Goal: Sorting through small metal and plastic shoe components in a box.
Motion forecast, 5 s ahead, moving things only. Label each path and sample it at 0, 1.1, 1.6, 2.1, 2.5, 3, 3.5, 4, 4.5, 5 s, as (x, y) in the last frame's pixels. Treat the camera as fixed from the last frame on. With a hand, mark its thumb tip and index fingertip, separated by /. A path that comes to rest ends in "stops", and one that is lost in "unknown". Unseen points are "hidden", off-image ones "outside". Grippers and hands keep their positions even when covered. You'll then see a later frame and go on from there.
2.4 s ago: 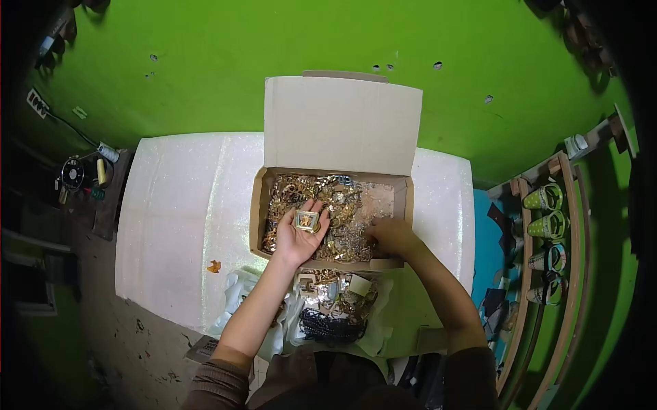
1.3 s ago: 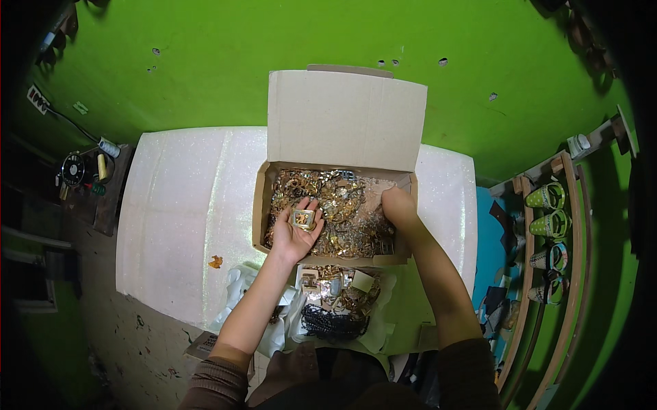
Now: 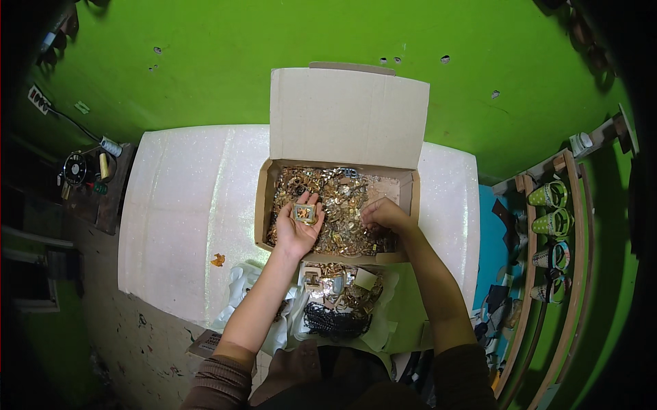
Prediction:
handful of small gold and silver metal fittings: hidden (307, 206) (304, 209) (307, 210) (305, 210) (310, 213) (313, 212) (319, 215) (327, 233) (300, 284)
square silver buckle: hidden (310, 201) (306, 204) (309, 205) (307, 205) (312, 208) (313, 205) (320, 208) (327, 227) (300, 278)
gold frame buckle: hidden hidden hidden hidden (358, 213) (351, 205) (321, 199) (325, 207) (340, 224) (363, 273)
right hand: (363, 220)/(362, 220) (382, 196)/(383, 195) (375, 203)/(378, 204) (370, 218)/(369, 219) (355, 223)/(355, 223) (352, 208)/(351, 208) (330, 202)/(331, 202) (338, 210)/(336, 204) (349, 230)/(353, 222) (373, 274)/(375, 269)

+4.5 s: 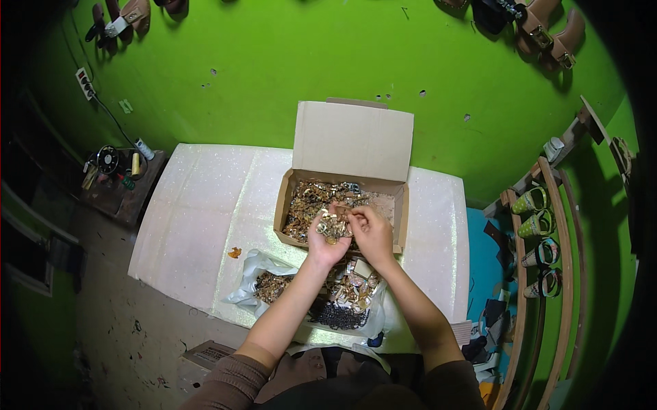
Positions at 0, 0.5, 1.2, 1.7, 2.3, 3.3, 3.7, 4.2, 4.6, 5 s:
handful of small gold and silver metal fittings: (333, 227) (307, 270) (308, 291) (301, 288) (297, 277) (273, 300) (270, 302) (277, 295) stops
square silver buckle: (333, 221) (308, 265) (310, 286) (305, 283) (301, 271) (275, 292) (261, 295) (316, 281) (384, 270) (378, 271)
gold frame buckle: (343, 213) (362, 264) (340, 261) hidden hidden hidden hidden hidden hidden hidden
left hand: (322, 212)/(334, 202) (296, 256)/(302, 246) (301, 273)/(312, 268) (298, 268)/(308, 264) (295, 258)/(310, 252) (267, 282)/(279, 278) (266, 280)/(275, 275) (275, 278)/(283, 273) (275, 280)/(282, 275) (274, 283)/(282, 278)
right hand: (350, 218)/(353, 212) (370, 264)/(372, 262) (350, 271)/(350, 270) (336, 273)/(336, 266) (309, 270)/(316, 273) (282, 297)/(287, 293) (278, 302)/(277, 298) (324, 286)/(325, 284) (385, 272)/(388, 273) (381, 278)/(383, 281)

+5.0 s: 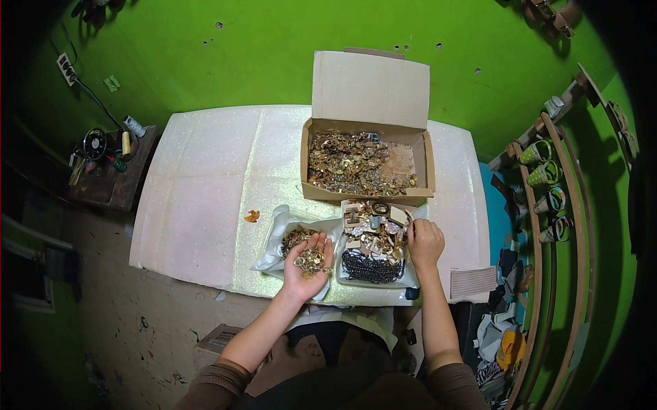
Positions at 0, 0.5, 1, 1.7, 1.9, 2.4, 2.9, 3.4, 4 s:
small gold ornament: hidden hidden hidden (311, 247) (312, 246) (370, 233) (422, 220) hidden hidden
left hand: (304, 243)/(314, 236) (305, 242)/(314, 234) (302, 238)/(314, 227) (303, 232)/(314, 219) (302, 232)/(314, 220) (302, 233)/(311, 220) (303, 233)/(313, 222) (304, 233)/(313, 222) (306, 235)/(320, 224)
right hand: (413, 226)/(416, 229) (368, 242)/(368, 242) (322, 260)/(327, 258) (323, 254)/(327, 246) (324, 254)/(327, 246) (374, 234)/(377, 234) (425, 223)/(428, 227) (362, 246)/(366, 239) (316, 258)/(318, 247)

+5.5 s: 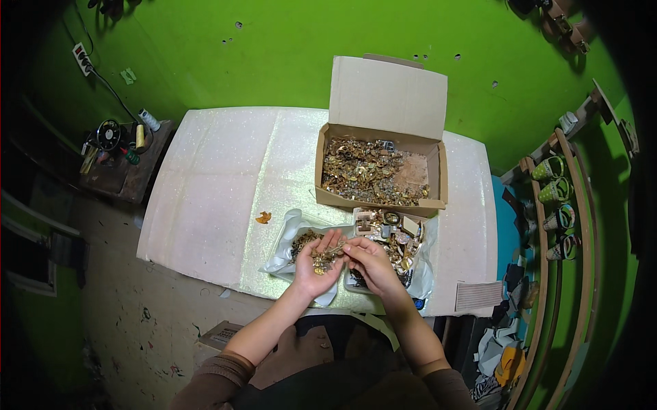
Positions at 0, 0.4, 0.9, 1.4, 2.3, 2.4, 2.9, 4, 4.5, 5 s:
handful of small gold and silver metal fittings: (323, 261) (322, 260) (324, 260) (326, 259) (316, 263) (317, 264) (312, 263) (302, 262) (317, 259) hidden
slim metal chain-link trim: (333, 251) (402, 231) (428, 222) hidden hidden hidden hidden hidden hidden hidden
left hand: (318, 241)/(331, 232) (319, 240)/(329, 232) (322, 239)/(331, 231) (323, 239)/(335, 230) (316, 241)/(334, 229) (314, 241)/(332, 230) (304, 243)/(322, 230) (287, 246)/(304, 232) (291, 231)/(315, 231) (287, 228)/(310, 230)
right hand: (347, 247)/(345, 245) (403, 229)/(405, 227) (429, 225)/(430, 223) (392, 233)/(394, 226) (324, 262)/(323, 250) (328, 267)/(326, 256) (325, 270)/(326, 248) (325, 251)/(320, 246) (341, 249)/(333, 245) (340, 246)/(332, 240)

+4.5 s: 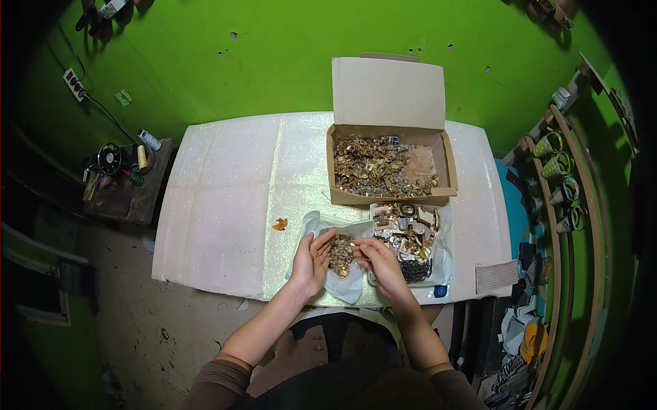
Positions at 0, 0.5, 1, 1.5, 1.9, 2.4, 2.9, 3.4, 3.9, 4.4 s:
left hand: (311, 234)/(335, 231) (308, 231)/(329, 231) (316, 234)/(336, 232) (327, 272)/(327, 264) (334, 279)/(332, 272) (365, 207)/(363, 186) (358, 188)/(359, 183) (356, 180)/(359, 176) stops
right hand: (363, 246)/(354, 242) (362, 243)/(353, 238) (338, 259)/(330, 251) (342, 273)/(333, 269) (343, 280)/(337, 276) (387, 217)/(387, 186) (382, 183)/(374, 170) (398, 185)/(391, 179) (404, 202)/(380, 187) (404, 199)/(383, 186)

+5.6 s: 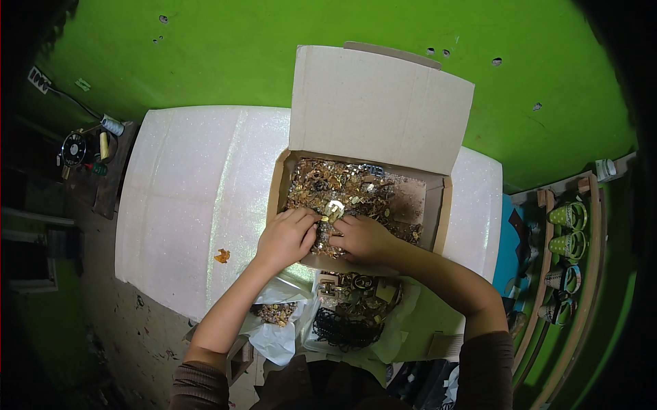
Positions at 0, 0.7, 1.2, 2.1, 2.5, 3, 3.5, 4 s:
right hand: (347, 256)/(337, 244) (374, 237)/(365, 229) (365, 251)/(350, 241) (372, 245)/(349, 241) (366, 243)/(351, 241) (366, 247)/(351, 241) (370, 248)/(355, 244) (369, 248)/(357, 234)

